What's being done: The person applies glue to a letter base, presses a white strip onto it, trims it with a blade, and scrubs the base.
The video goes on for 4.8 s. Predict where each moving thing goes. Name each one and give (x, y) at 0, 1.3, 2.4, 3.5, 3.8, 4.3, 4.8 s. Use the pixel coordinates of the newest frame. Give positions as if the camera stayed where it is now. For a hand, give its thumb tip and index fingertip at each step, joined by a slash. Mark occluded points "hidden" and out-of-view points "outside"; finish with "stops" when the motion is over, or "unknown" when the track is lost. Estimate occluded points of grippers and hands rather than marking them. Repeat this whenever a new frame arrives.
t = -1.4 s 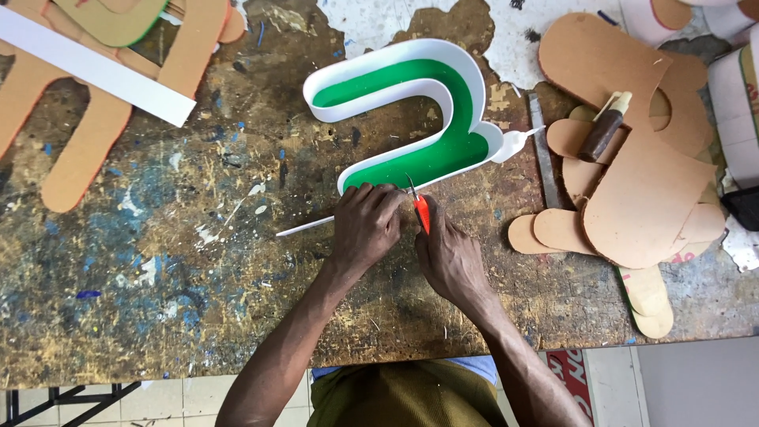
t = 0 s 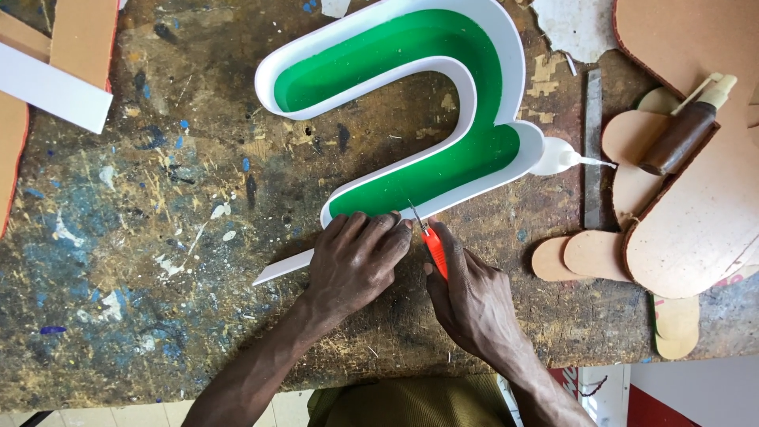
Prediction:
orange utility knife: (435, 251) (437, 252) (432, 252) (431, 254) (431, 253) (427, 246) (423, 241)
left hand: (392, 232)/(403, 226) (399, 234)/(406, 224) (407, 231)/(408, 222) (406, 217)/(403, 215) (406, 219)/(404, 215) (405, 234)/(406, 221) (395, 237)/(403, 229)
right hand: (432, 268)/(435, 223) (434, 274)/(436, 223) (438, 267)/(422, 231) (433, 269)/(431, 248) (425, 269)/(432, 247) (420, 261)/(436, 258) (428, 264)/(434, 251)

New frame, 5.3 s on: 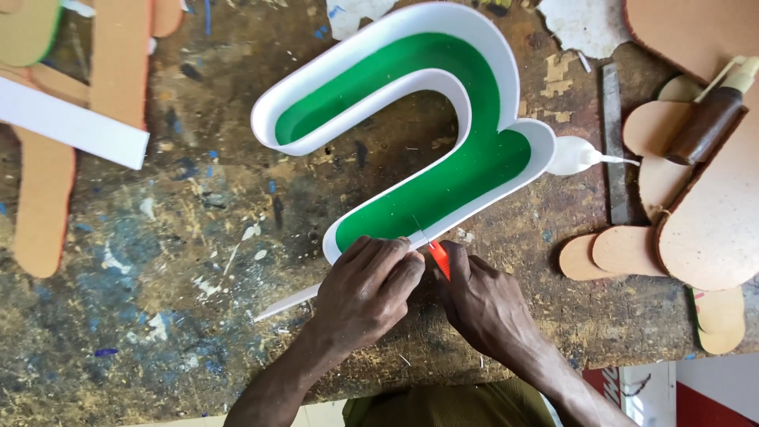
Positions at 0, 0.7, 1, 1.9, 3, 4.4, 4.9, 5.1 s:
green letter with white side walls: (483, 89) (465, 90) (466, 114) (469, 104) (470, 109) (462, 102) (459, 90) (455, 84)
orange utility knife: (440, 259) (485, 364) (548, 368) outside stops
white glue bottle: (573, 155) (573, 155) (573, 155) (573, 155) (573, 155) (570, 153) (486, 175) (463, 160)
short white strip: (304, 297) (289, 258) (292, 267) (297, 279) stops
left hand: (400, 256)/(409, 268) (367, 241)/(388, 234) (371, 269)/(360, 267) (395, 221)/(397, 209) (392, 221)/(405, 219) (372, 220)/(377, 231) (382, 220)/(380, 229) (384, 220)/(381, 227)
right hand: (443, 277)/(446, 259) (454, 285)/(467, 259) (479, 247)/(529, 198) (419, 217)/(409, 212) (429, 223)/(402, 212) (552, 157)/(583, 120) (471, 186)/(505, 147) (445, 175)/(470, 137)

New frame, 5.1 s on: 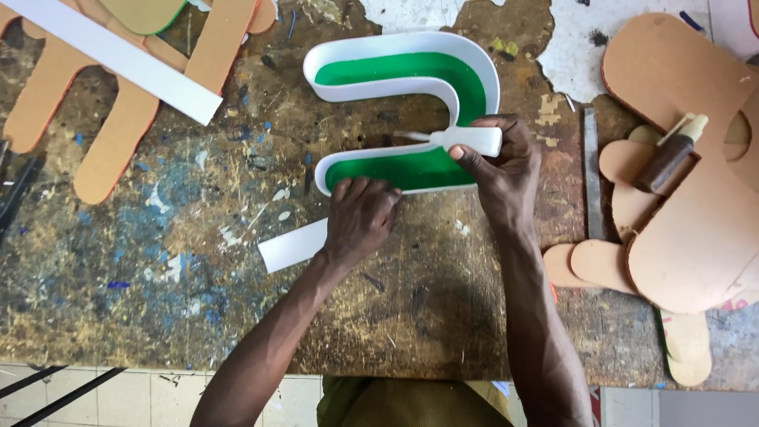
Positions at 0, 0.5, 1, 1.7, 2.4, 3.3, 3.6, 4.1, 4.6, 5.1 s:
white glue bottle: (470, 141) (449, 131) (438, 131) (423, 140) (442, 133) (467, 129) (447, 138) (443, 139) stops
left hand: (397, 197)/(394, 199) (396, 198)/(392, 202) (398, 212)/(396, 205) (394, 204)/(393, 200) (394, 208)/(395, 196) (392, 204)/(393, 201) (383, 214)/(380, 189) (389, 209)/(380, 201) (380, 218)/(380, 203) (381, 215)/(381, 200)
right hand: (454, 150)/(476, 126) (440, 134)/(443, 129) (422, 144)/(431, 132) (415, 152)/(409, 143) (425, 148)/(432, 136) (453, 141)/(460, 133) (441, 144)/(446, 135) (441, 137)/(444, 135) (439, 138)/(443, 138) (439, 142)/(445, 137)

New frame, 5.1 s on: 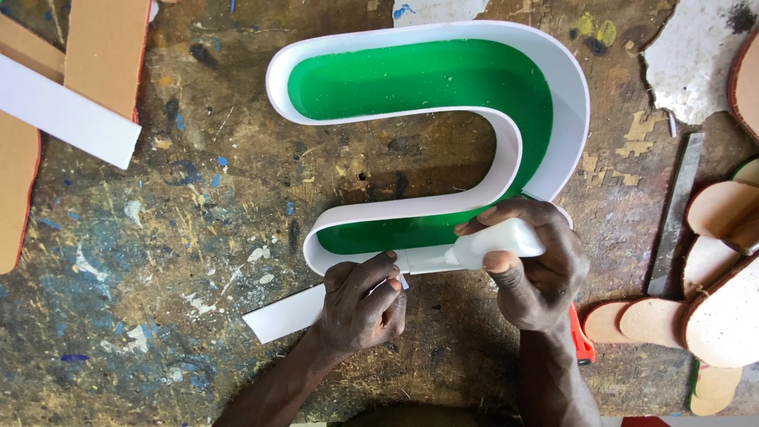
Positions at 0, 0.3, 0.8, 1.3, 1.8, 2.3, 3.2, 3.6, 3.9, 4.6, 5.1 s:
green letter with white side walls: (531, 114) (532, 115) (533, 115) (533, 126) (548, 186) (541, 219) (538, 232) (534, 225) (533, 213) (549, 224) (542, 173)
white glue bottle: (497, 243) (479, 243) (498, 241) (598, 245) (633, 180) stops
left hand: (393, 282)/(397, 283) (399, 289)/(397, 282) (405, 294)/(394, 283) (390, 272)/(394, 281) (385, 285)/(402, 288) (394, 296)/(400, 297) (395, 299)/(402, 300) (391, 287)/(401, 295) (391, 278)/(402, 289) (384, 286)/(393, 271) (376, 271)/(387, 271)
right hand: (495, 258)/(496, 221) (465, 262)/(463, 223) (500, 257)/(490, 221) (560, 270)/(622, 227) (611, 254)/(674, 258) (418, 291)/(420, 283) (418, 291)/(419, 287) (414, 286)/(418, 285) (416, 278)/(419, 280) (434, 304)/(443, 278) (453, 258)/(454, 263)

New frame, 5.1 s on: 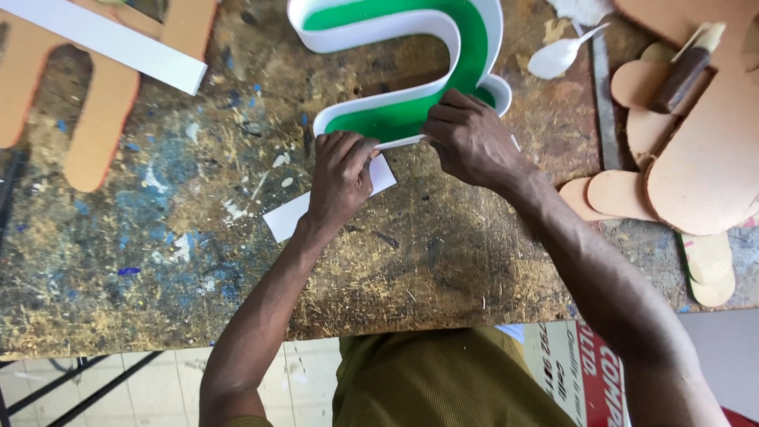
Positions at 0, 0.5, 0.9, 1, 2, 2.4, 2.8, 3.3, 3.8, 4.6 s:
green letter with white side walls: (473, 36) (474, 39) (489, 48) (493, 44) (486, 40) (479, 32) (479, 37) (480, 33) (489, 33) (469, 9)
brown spray bottle: (684, 75) (684, 75) (684, 75) (684, 75) (668, 130) (631, 141) (480, 166) (455, 147) (526, 144) (576, 142)
left hand: (371, 151)/(379, 147) (372, 149)/(377, 148) (379, 133)/(366, 106) (386, 124)/(369, 92) (355, 127)/(369, 111) (354, 130)/(365, 117) (347, 149)/(362, 131) (346, 148)/(357, 127) (349, 145)/(360, 126) (363, 144)/(368, 134)
right hand: (429, 132)/(431, 138) (432, 136)/(430, 138) (508, 171)/(510, 146) (520, 172)/(523, 148) (674, 128)/(721, 88) (610, 142)/(629, 133) (467, 167)/(463, 167) (466, 132)/(436, 157) (538, 121)/(515, 131) (446, 155)/(457, 129)

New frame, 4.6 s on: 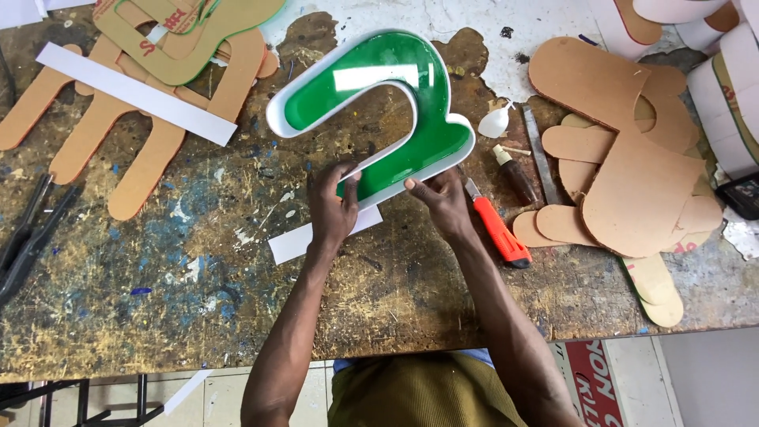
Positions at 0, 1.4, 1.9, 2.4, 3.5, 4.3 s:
green letter with white side walls: (429, 85) (424, 88) (426, 88) (430, 90) (428, 93) (432, 124)
left hand: (354, 173)/(358, 166) (426, 174)/(422, 154) (432, 168)/(426, 155) (432, 177)/(423, 166) (425, 179)/(422, 160) (393, 197)/(387, 162)
right hand: (423, 193)/(431, 174) (430, 150)/(426, 144) (428, 150)/(425, 144) (428, 150)/(425, 139) (430, 148)/(427, 138) (510, 181)/(513, 169)

